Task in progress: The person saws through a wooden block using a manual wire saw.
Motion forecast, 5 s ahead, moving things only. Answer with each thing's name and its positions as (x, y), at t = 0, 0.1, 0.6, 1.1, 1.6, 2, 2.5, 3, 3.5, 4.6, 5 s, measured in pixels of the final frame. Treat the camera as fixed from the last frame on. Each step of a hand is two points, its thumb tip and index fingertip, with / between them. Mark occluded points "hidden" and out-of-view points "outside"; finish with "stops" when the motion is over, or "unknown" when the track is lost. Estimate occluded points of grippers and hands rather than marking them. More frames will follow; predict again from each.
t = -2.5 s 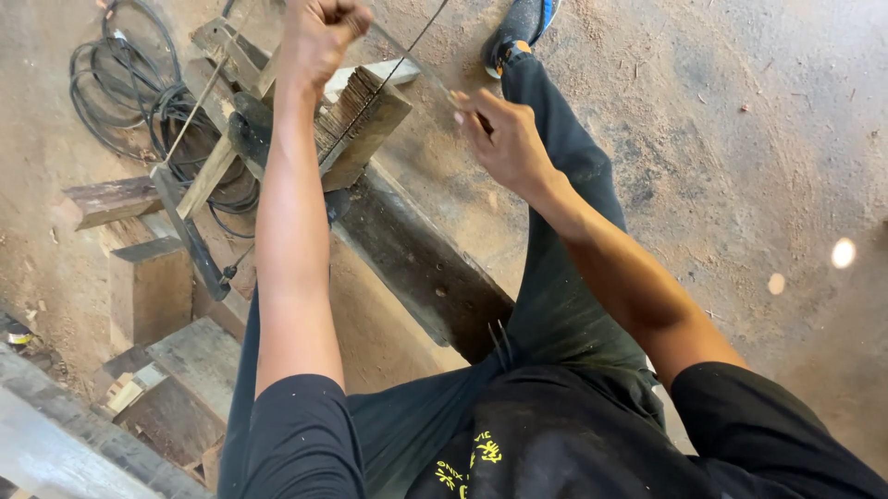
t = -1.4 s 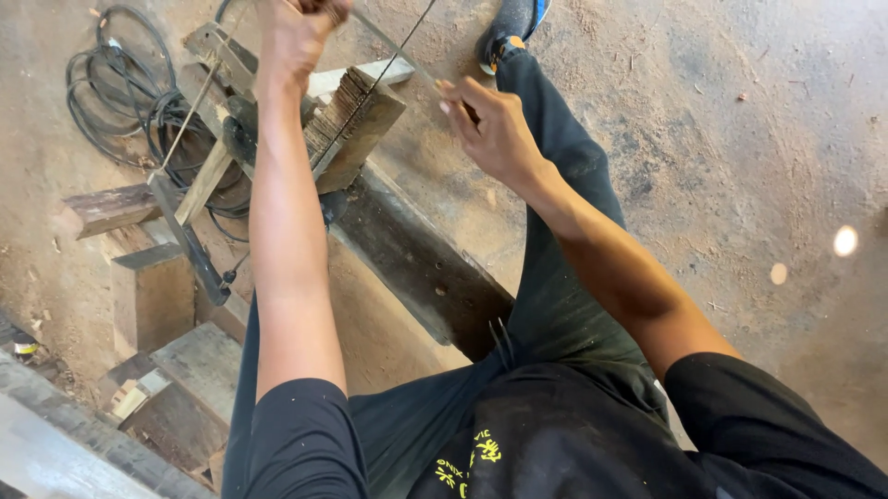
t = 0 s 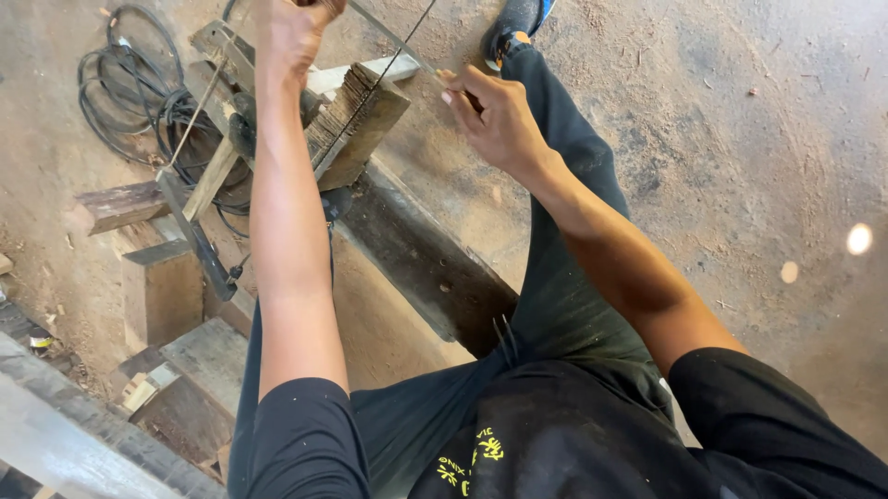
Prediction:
thin metal hand file: (395, 40) (403, 48) (412, 58) (389, 42) (437, 87) (394, 50) (410, 62) (412, 62) (383, 37) (383, 43) (417, 79)
right hand: (445, 93)/(450, 99) (450, 103)/(453, 101) (458, 109)/(460, 108) (435, 92)/(440, 95) (481, 136)/(481, 135) (437, 102)/(443, 103) (455, 116)/(453, 106) (454, 113)/(457, 115) (432, 91)/(434, 94) (426, 93)/(427, 86) (463, 129)/(459, 121)

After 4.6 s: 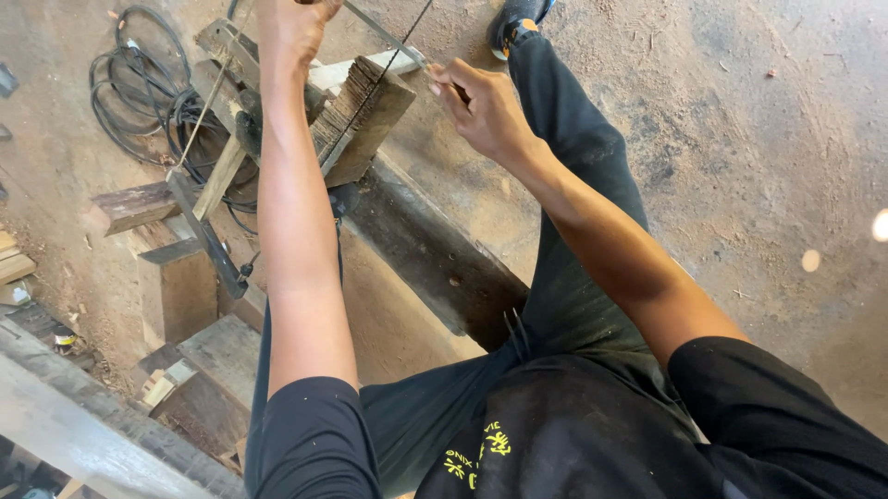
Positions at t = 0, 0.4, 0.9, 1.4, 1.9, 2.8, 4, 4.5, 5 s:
thin metal hand file: (387, 36) (422, 71) (409, 57) (389, 37) (427, 73) (409, 59) (438, 90) (401, 58) (378, 40)
left hand: outside (379, 30)/(377, 25) (365, 20)/(358, 11) (353, 2)/outside (382, 36)/(380, 30) (367, 23)/(363, 12) (393, 50)/(387, 45) (357, 20)/(354, 13) outside
right hand: (431, 86)/(432, 79) (469, 122)/(465, 114) (455, 110)/(457, 108) (438, 94)/(440, 92) (473, 123)/(472, 120) (458, 115)/(457, 107) (484, 140)/(485, 135) (446, 109)/(448, 106) (424, 95)/(424, 88)

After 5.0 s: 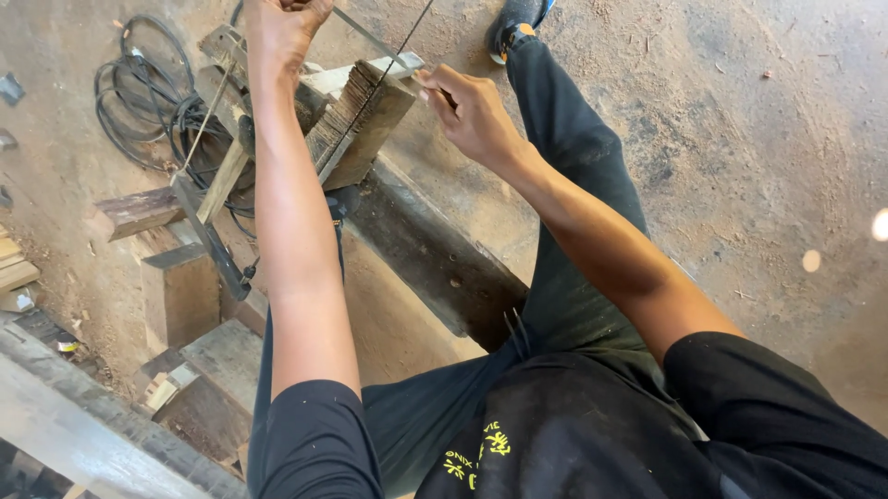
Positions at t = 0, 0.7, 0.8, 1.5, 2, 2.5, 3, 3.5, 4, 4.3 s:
thin metal hand file: (376, 43) (424, 80) (408, 69) (392, 61) (413, 80) (368, 45) (432, 93) (387, 61) (371, 50) (408, 85)
left hand: (338, 1)/outside (380, 46)/(374, 39) (364, 37)/(361, 30) (348, 26)/(344, 16) (368, 45)/(364, 38) (329, 4)/outside (386, 57)/(385, 50) (346, 28)/(342, 19) (333, 13)/(330, 2) (366, 51)/(362, 40)
right hand: (421, 95)/(421, 89) (470, 125)/(471, 127) (455, 117)/(455, 114) (436, 112)/(438, 107) (457, 127)/(457, 124) (413, 98)/(412, 89) (476, 141)/(474, 135) (431, 108)/(436, 109) (419, 105)/(418, 96) (453, 136)/(452, 130)

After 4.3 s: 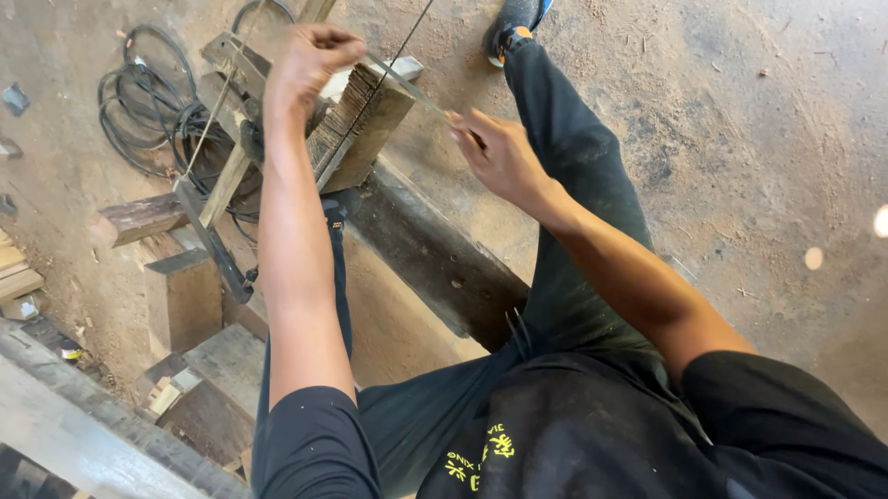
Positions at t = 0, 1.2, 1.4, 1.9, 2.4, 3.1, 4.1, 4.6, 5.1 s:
thin metal hand file: (408, 86) (381, 61) (406, 87) (396, 74) (389, 74) (390, 78) (423, 103) (372, 70) (377, 73)
left hand: (366, 54)/(362, 43) (338, 26)/(334, 15) (366, 55)/(362, 44) (353, 43)/(349, 34) (345, 43)/(343, 34) (350, 46)/(345, 41) (379, 71)/(378, 62) (307, 45)/(298, 29) (217, 234)/(219, 257)
right hand: (452, 135)/(451, 129) (427, 112)/(427, 106) (453, 134)/(453, 131) (439, 120)/(439, 114) (433, 123)/(430, 112) (434, 124)/(437, 125) (466, 148)/(468, 146) (418, 120)/(424, 123) (425, 113)/(432, 123)

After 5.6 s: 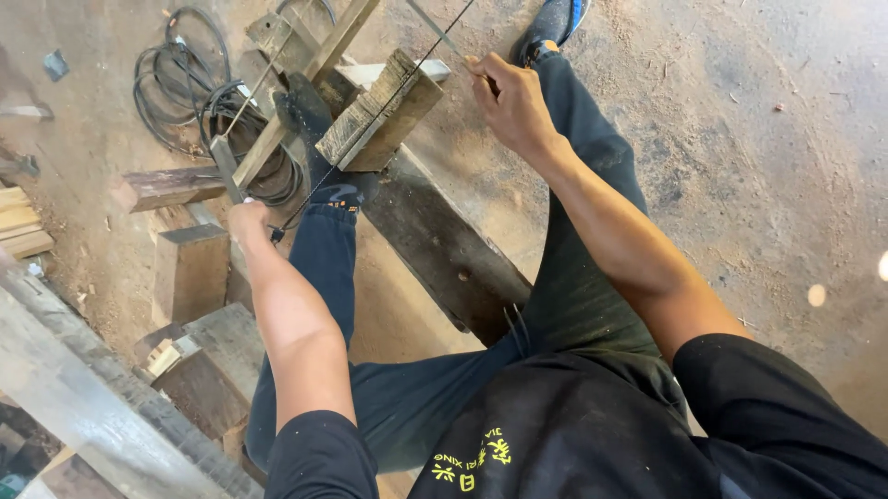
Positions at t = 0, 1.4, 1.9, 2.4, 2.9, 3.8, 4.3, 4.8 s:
thin metal hand file: (440, 33) (462, 56) (445, 40) (422, 18) (471, 66) (443, 42) (426, 27) (432, 27)
wooden frame saw: (271, 136) (280, 120) stops
left hand: (250, 199)/(249, 219) (427, 19)/(420, 12) (410, 9)/(406, 1) outside (431, 28)/(429, 22) (405, 7)/outside outside outside
right hand: (469, 74)/(473, 81) (500, 105)/(500, 105) (481, 86)/(490, 94) (461, 64)/(462, 67) (508, 109)/(507, 107) (481, 86)/(485, 88) (462, 74)/(466, 73) (470, 76)/(470, 70)

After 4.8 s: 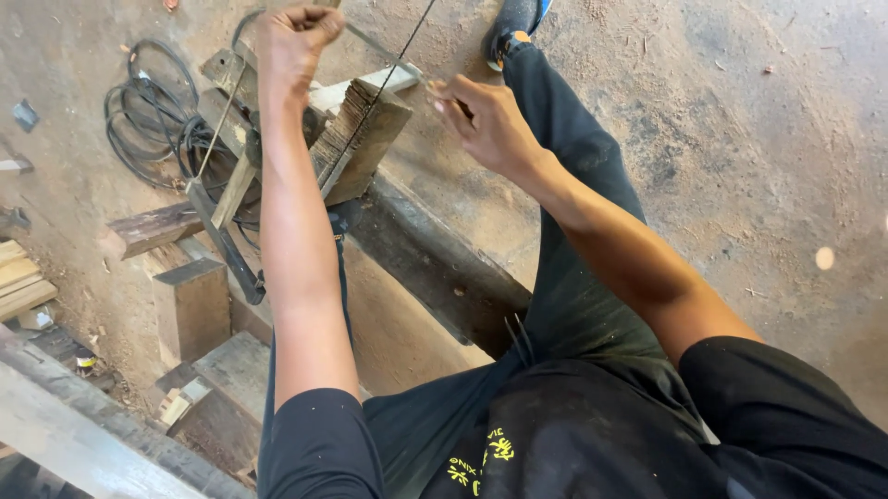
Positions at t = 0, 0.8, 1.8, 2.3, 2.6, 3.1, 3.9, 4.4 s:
thin metal hand file: (388, 57) (390, 58) (410, 72) (380, 53) (412, 82) (398, 69) (424, 88) (398, 70)
left hand: (346, 19)/(339, 10) (348, 29)/(343, 21) (365, 43)/(362, 34) (338, 20)/(336, 9) (364, 49)/(361, 41) (353, 40)/(349, 33) (377, 56)/(372, 45) (356, 40)/(352, 34)
right hand: (435, 105)/(434, 99) (434, 107)/(438, 101) (457, 120)/(457, 117) (426, 104)/(429, 98) (457, 130)/(453, 119) (442, 117)/(442, 110) (471, 135)/(469, 132) (445, 117)/(451, 119)

